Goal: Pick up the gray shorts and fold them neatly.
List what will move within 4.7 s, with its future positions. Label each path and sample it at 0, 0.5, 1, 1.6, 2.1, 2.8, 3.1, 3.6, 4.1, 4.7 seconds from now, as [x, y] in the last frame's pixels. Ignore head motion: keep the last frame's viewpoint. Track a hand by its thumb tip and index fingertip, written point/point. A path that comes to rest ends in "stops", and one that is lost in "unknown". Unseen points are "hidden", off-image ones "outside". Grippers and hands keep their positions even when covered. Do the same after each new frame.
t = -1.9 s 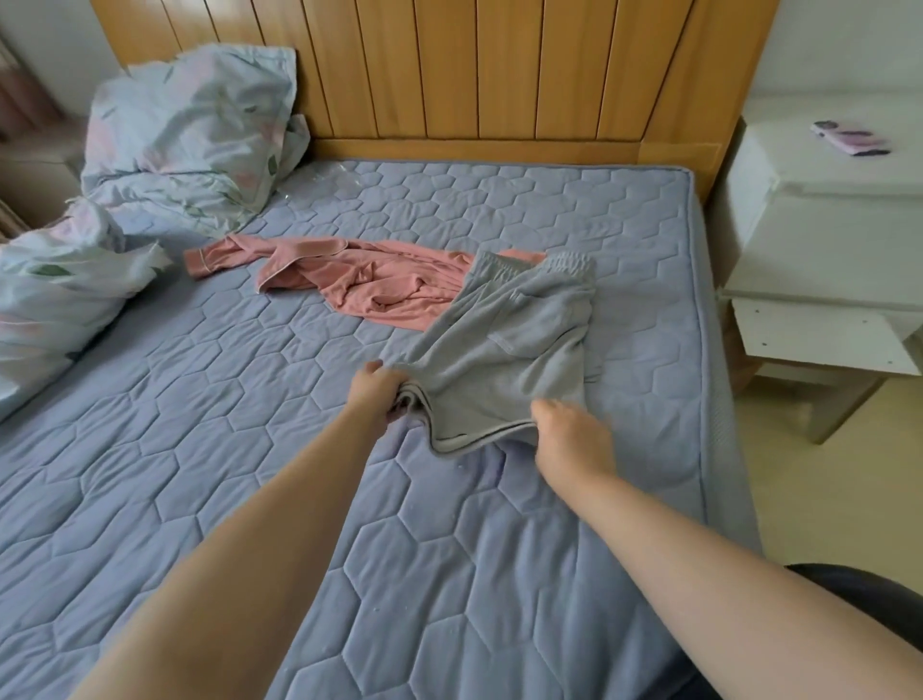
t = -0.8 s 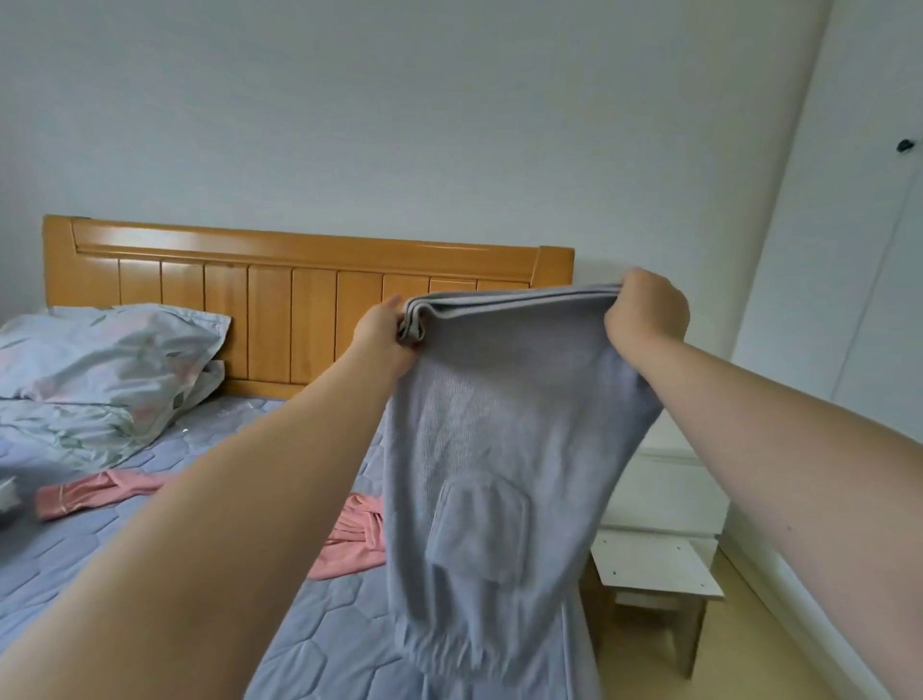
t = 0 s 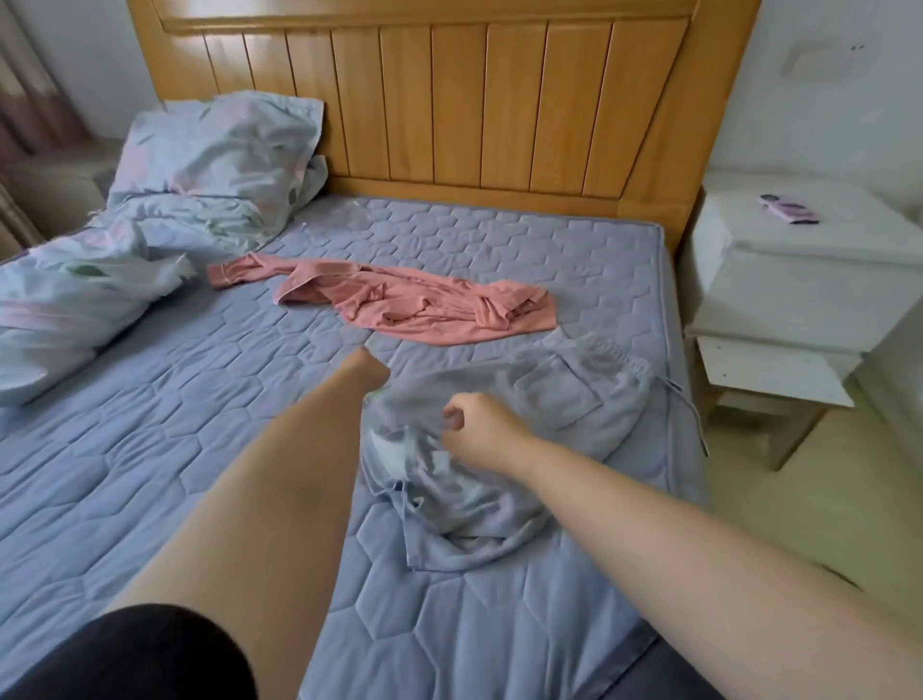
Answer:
gray shorts: [519, 421] [508, 459] [504, 456] [504, 447] [494, 459] [555, 448] [548, 451] stops
left hand: [380, 373]/[368, 363] [516, 420]/[513, 402] [516, 411]/[506, 386] [514, 413]/[506, 392] [513, 413]/[505, 395] [531, 375]/[531, 357] [490, 367]/[483, 364] [453, 368]/[447, 362] [447, 374]/[434, 375] [432, 370]/[422, 374]
right hand: [439, 432]/[440, 417] [581, 442]/[581, 449] [600, 360]/[599, 355] [580, 342]/[579, 335] [552, 352]/[564, 351] [684, 346]/[689, 356] [671, 357]/[679, 363] [655, 366]/[669, 347] [537, 429]/[544, 404] [539, 432]/[545, 404]

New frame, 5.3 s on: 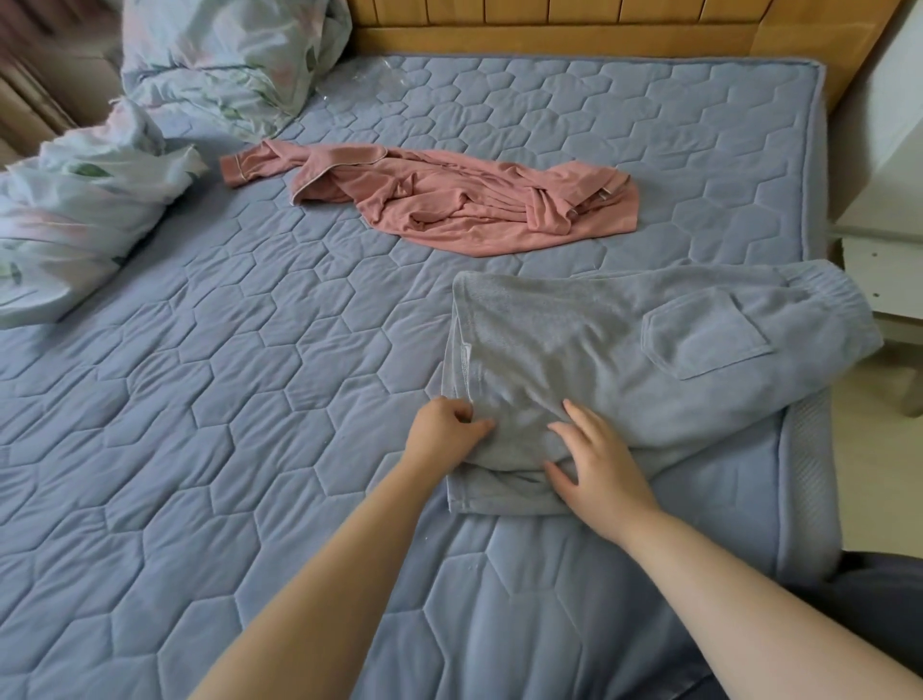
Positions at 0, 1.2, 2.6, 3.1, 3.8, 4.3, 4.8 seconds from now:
gray shorts: [613, 375] [617, 387] [562, 401] [566, 379] [540, 403] [551, 394] [630, 391]
left hand: [490, 420]/[458, 430] [489, 442]/[483, 442] [718, 417]/[711, 365] [628, 339]/[644, 329] [572, 360]/[555, 293] [629, 389]/[623, 346] [648, 384]/[691, 356]
right hand: [545, 463]/[552, 426] [590, 482]/[568, 427] [765, 360]/[772, 380] [756, 351]/[766, 340] [677, 385]/[693, 378] [664, 367]/[671, 371] [729, 351]/[731, 346]

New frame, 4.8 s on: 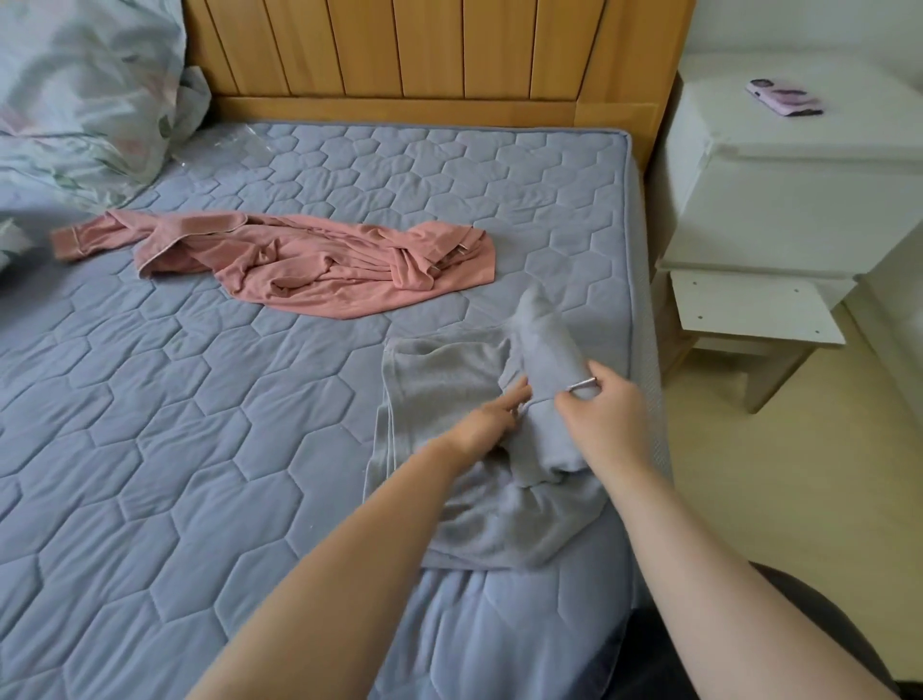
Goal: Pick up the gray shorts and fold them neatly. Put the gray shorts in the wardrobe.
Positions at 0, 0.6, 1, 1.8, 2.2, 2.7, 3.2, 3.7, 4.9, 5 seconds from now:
gray shorts: [490, 440] [436, 438] [438, 443] [440, 449] [443, 447] [439, 447] [438, 442] [437, 442] [447, 449] [469, 448]
left hand: [507, 431]/[543, 397] [418, 432]/[417, 427] [417, 411]/[419, 373] [414, 415]/[420, 390] [417, 414]/[422, 390] [414, 410]/[425, 388] [423, 382]/[425, 374] [377, 332]/[377, 341] [432, 421]/[428, 437] [447, 404]/[444, 417]
right hand: [564, 392]/[566, 387] [445, 526]/[463, 438] [498, 514]/[464, 486] [432, 595]/[411, 609] [395, 569]/[375, 547] [382, 579]/[388, 589] [437, 492]/[435, 494] [451, 494]/[449, 496] [477, 459]/[480, 460] [503, 441]/[497, 451]

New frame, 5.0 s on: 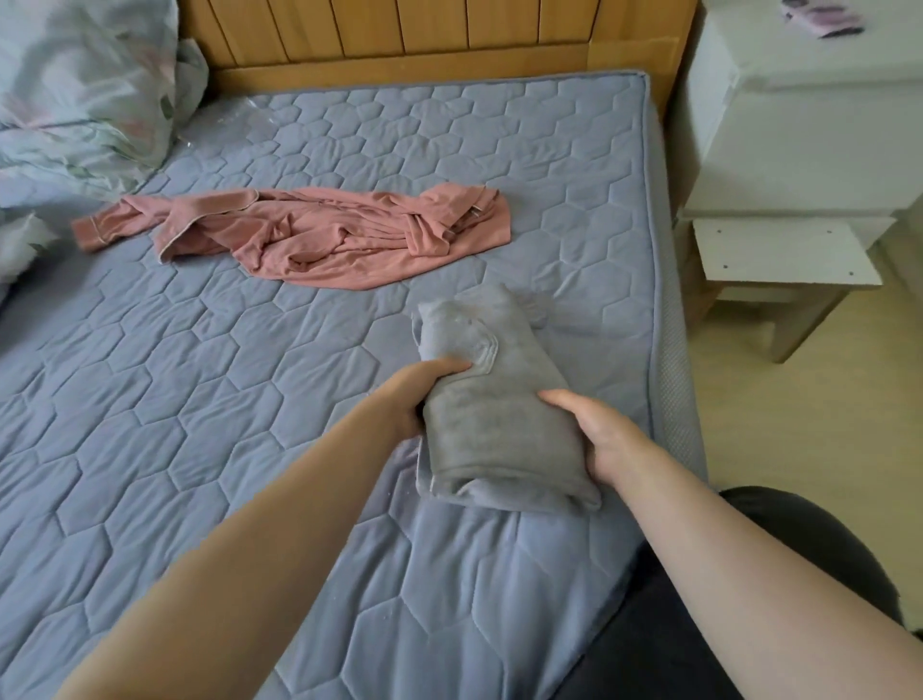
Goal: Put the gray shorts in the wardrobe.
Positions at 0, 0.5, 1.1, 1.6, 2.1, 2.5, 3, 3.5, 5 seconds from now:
gray shorts: [498, 407] [922, 301] hidden hidden hidden hidden hidden hidden hidden
left hand: [474, 365]/[470, 378] outside unknown
right hand: [531, 398]/[526, 408] outside unknown

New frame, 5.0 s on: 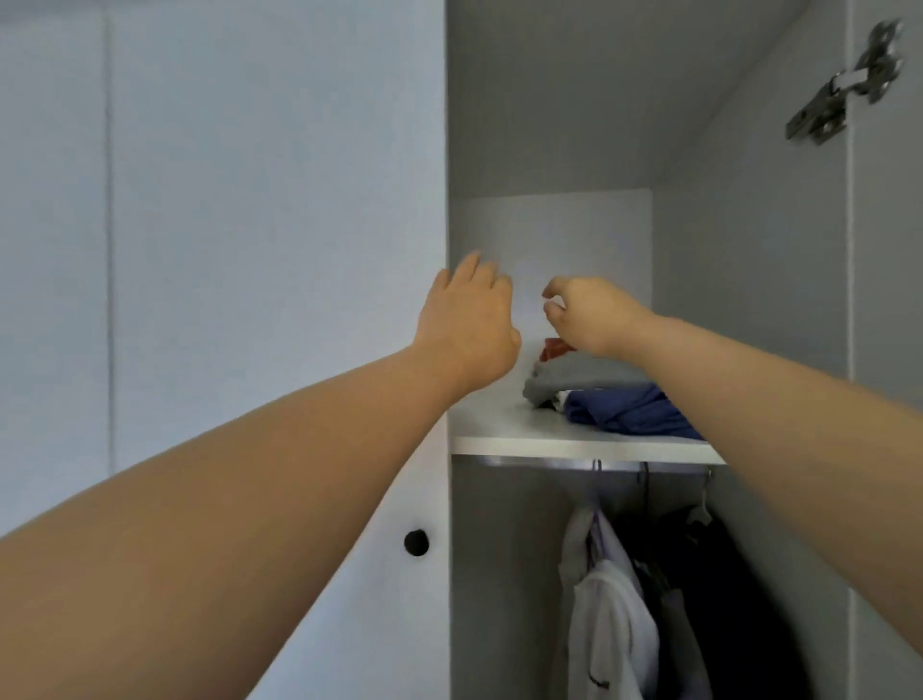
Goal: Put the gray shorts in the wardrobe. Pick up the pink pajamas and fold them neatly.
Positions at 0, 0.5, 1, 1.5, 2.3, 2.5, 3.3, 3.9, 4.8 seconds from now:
left hand: [507, 317]/[500, 269] [8, 552]/outside unknown
right hand: [551, 299]/[552, 298] [164, 489]/[175, 426] unknown

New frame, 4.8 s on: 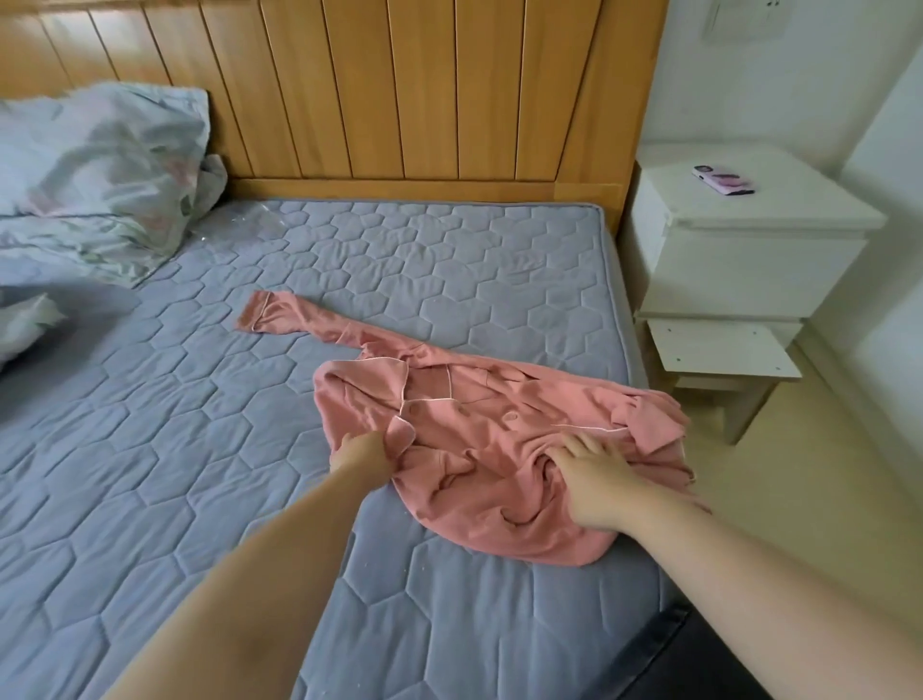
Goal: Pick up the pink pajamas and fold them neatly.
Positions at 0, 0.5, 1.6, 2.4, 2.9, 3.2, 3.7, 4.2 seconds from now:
pink pajama shirt: [490, 440] [490, 444] [503, 130] [605, 66] [494, 357] [504, 265] [475, 346] [476, 351]
left hand: [391, 450]/[385, 431] [395, 462]/[383, 468] outside unknown
right hand: [575, 493]/[548, 445] [539, 479]/[524, 415] [701, 47]/[676, 43] unknown

